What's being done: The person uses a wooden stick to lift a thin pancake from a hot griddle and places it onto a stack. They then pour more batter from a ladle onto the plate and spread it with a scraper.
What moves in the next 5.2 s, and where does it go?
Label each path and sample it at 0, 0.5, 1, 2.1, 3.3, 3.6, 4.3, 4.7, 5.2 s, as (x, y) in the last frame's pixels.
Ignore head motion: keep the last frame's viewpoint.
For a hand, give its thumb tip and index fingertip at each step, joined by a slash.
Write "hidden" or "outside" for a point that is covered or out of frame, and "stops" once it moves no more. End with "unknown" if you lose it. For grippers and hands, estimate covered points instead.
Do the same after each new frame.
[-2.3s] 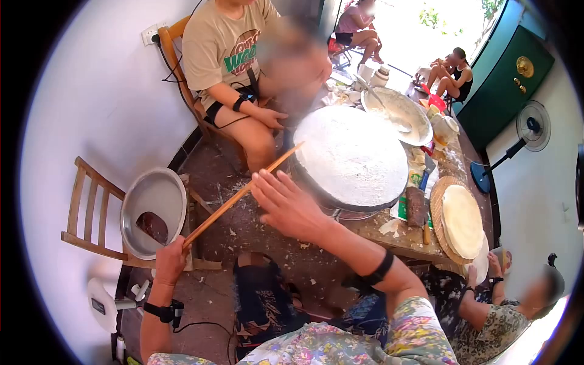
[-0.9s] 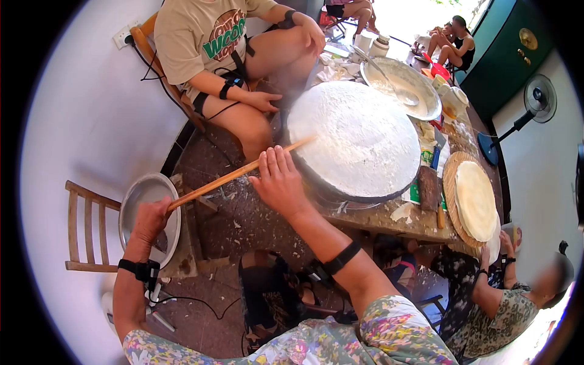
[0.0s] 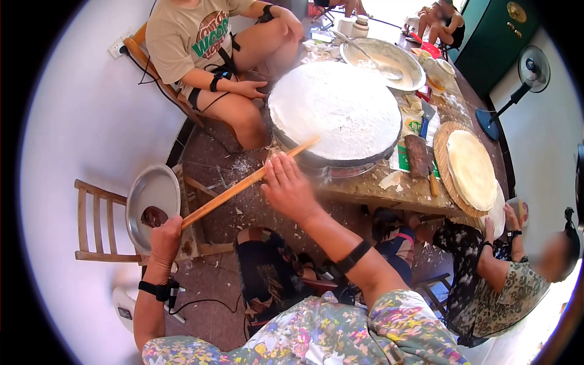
long flat wooden stick: (246, 182) (263, 209) (233, 182) (252, 205) (291, 231) (250, 193) (240, 160) (257, 179) (301, 202)
left hand: (176, 225)/(177, 225) (201, 253)/(200, 254) (183, 237)/(180, 237) (230, 272)/(222, 252) (258, 298)/(252, 280) (228, 269)/(221, 251) (195, 220)/(196, 205) (206, 243)/(206, 225) (242, 264)/(241, 243)
right hand: (264, 186)/(270, 161) (283, 208)/(290, 187) (253, 179)/(255, 156) (266, 184)/(268, 161) (310, 213)/(314, 188) (261, 177)/(266, 148) (254, 148)/(264, 127) (272, 172)/(282, 148) (322, 192)/(331, 170)

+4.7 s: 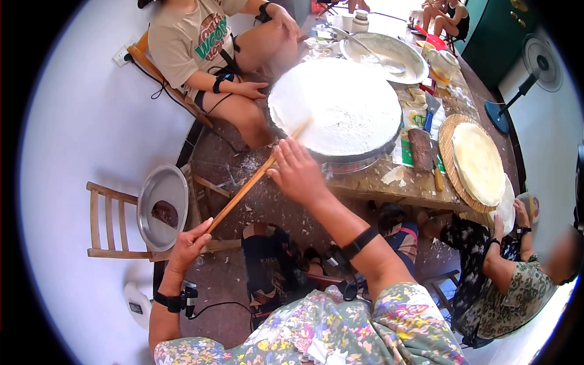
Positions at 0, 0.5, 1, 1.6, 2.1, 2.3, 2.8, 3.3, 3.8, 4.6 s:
long flat wooden stick: (255, 177) (297, 198) (316, 213) (295, 206) (312, 216) (302, 212) (263, 193) (261, 203) (266, 190) (236, 172)
left hand: (208, 238)/(209, 221) (241, 258)/(241, 237) (261, 268)/(263, 253) (254, 274)/(246, 265) (273, 281)/(267, 268) (265, 283)/(258, 269) (240, 267)/(232, 254) (245, 282)/(234, 268) (234, 261)/(230, 239) (210, 230)/(205, 210)
right hand: (270, 169)/(279, 146) (317, 189)/(326, 167) (333, 202)/(345, 178) (308, 199)/(318, 171) (327, 204)/(338, 179) (314, 202)/(322, 176) (276, 179)/(280, 155) (270, 190)/(274, 162) (280, 176)/(288, 151) (252, 153)/(260, 128)

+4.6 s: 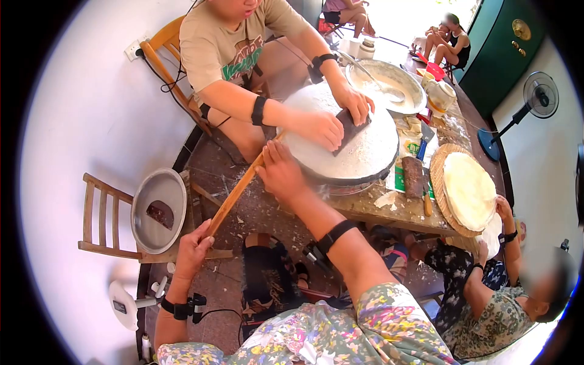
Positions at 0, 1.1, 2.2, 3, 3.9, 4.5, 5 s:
long flat wooden stick: (241, 186) (261, 209) (284, 224) (336, 220) (380, 204) (379, 191) (351, 141)
left hand: (211, 239)/(207, 219) (218, 269)/(219, 252) (237, 286)/(236, 266) (290, 283)/(288, 263) (330, 256)/(331, 235) (328, 243)/(328, 223) (317, 174)/(316, 161)
right hand: (257, 169)/(267, 147) (271, 200)/(282, 178) (290, 217)/(303, 195) (330, 233)/(344, 202) (386, 198)/(401, 176) (388, 183)/(403, 163) (359, 134)/(370, 121)

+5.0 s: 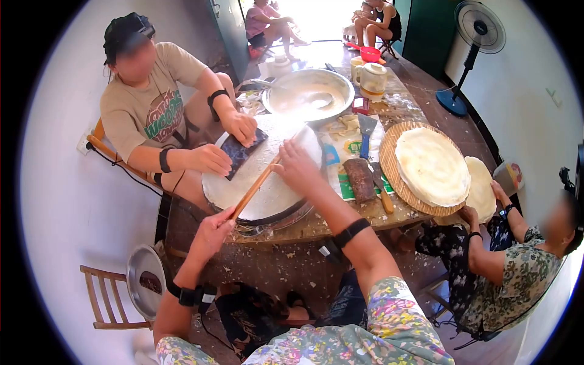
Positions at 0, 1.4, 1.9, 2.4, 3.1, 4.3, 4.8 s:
long flat wooden stick: (263, 177) (270, 259) (291, 263) (304, 236) (265, 266) (286, 250) (264, 261)
left hand: (233, 224)/(234, 210) (234, 314)/(231, 300) (282, 329)/(280, 314) (303, 295)/(297, 271) (273, 330)/(269, 310) (282, 315)/(276, 290) (272, 328)/(265, 305)
right hand: (271, 165)/(283, 145) (275, 259)/(287, 232) (258, 259)/(258, 236) (272, 223)/(278, 198) (229, 273)/(231, 238) (255, 211)/(262, 188) (225, 236)/(232, 204)

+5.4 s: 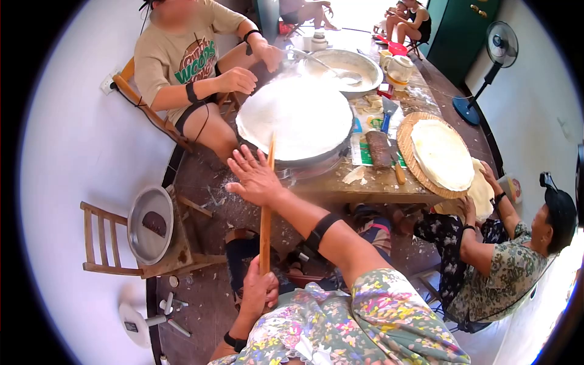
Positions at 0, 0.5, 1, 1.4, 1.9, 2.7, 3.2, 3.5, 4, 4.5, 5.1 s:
long flat wooden stick: (266, 208) (294, 214) (275, 215) (256, 222) (279, 211) (251, 205) (291, 218) (315, 193) (322, 158) (295, 168) (261, 215)
left hand: (272, 275)/(266, 255) (283, 283)/(281, 260) (272, 286)/(268, 263) (262, 291)/(256, 269) (277, 278)/(272, 256) (241, 277)/(237, 253) (267, 284)/(263, 264) (295, 253)/(295, 235) (322, 207)/(322, 195) (304, 222)/(303, 213) (250, 282)/(248, 263)
right hand: (227, 186)/(231, 157) (263, 183)/(272, 154) unknown

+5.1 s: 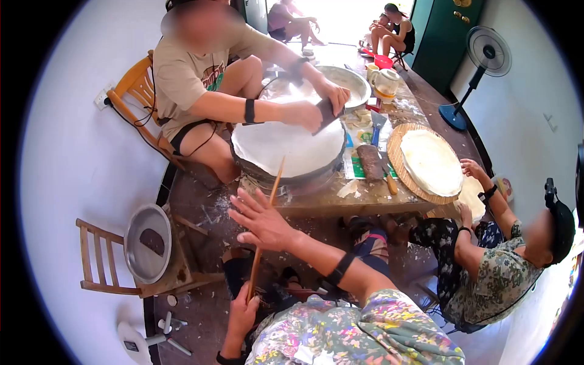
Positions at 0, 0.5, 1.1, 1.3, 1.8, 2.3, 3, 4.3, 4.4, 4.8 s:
long flat wooden stick: (263, 232) (302, 241) (301, 209) (303, 186) (314, 154) (318, 169) (323, 200) (279, 194) (291, 200) (308, 206)
left hand: (255, 297)/(252, 278) (271, 298)/(267, 278) (276, 271)/(272, 249) (276, 244)/(276, 220) (278, 203)/(287, 178) (275, 219)/(285, 196) (292, 252)/(287, 238) (259, 267)/(252, 259) (266, 269)/(257, 261) (277, 277)/(268, 270)
right hand: (240, 237)/(231, 209) (296, 245)/(296, 215) (305, 199)/(315, 175) (307, 176)/(316, 155) (315, 147)/(325, 134) (318, 164)/(330, 148) (318, 205)/(332, 178) (294, 224)/(294, 199) (304, 224)/(305, 200) (343, 217)/(350, 195)

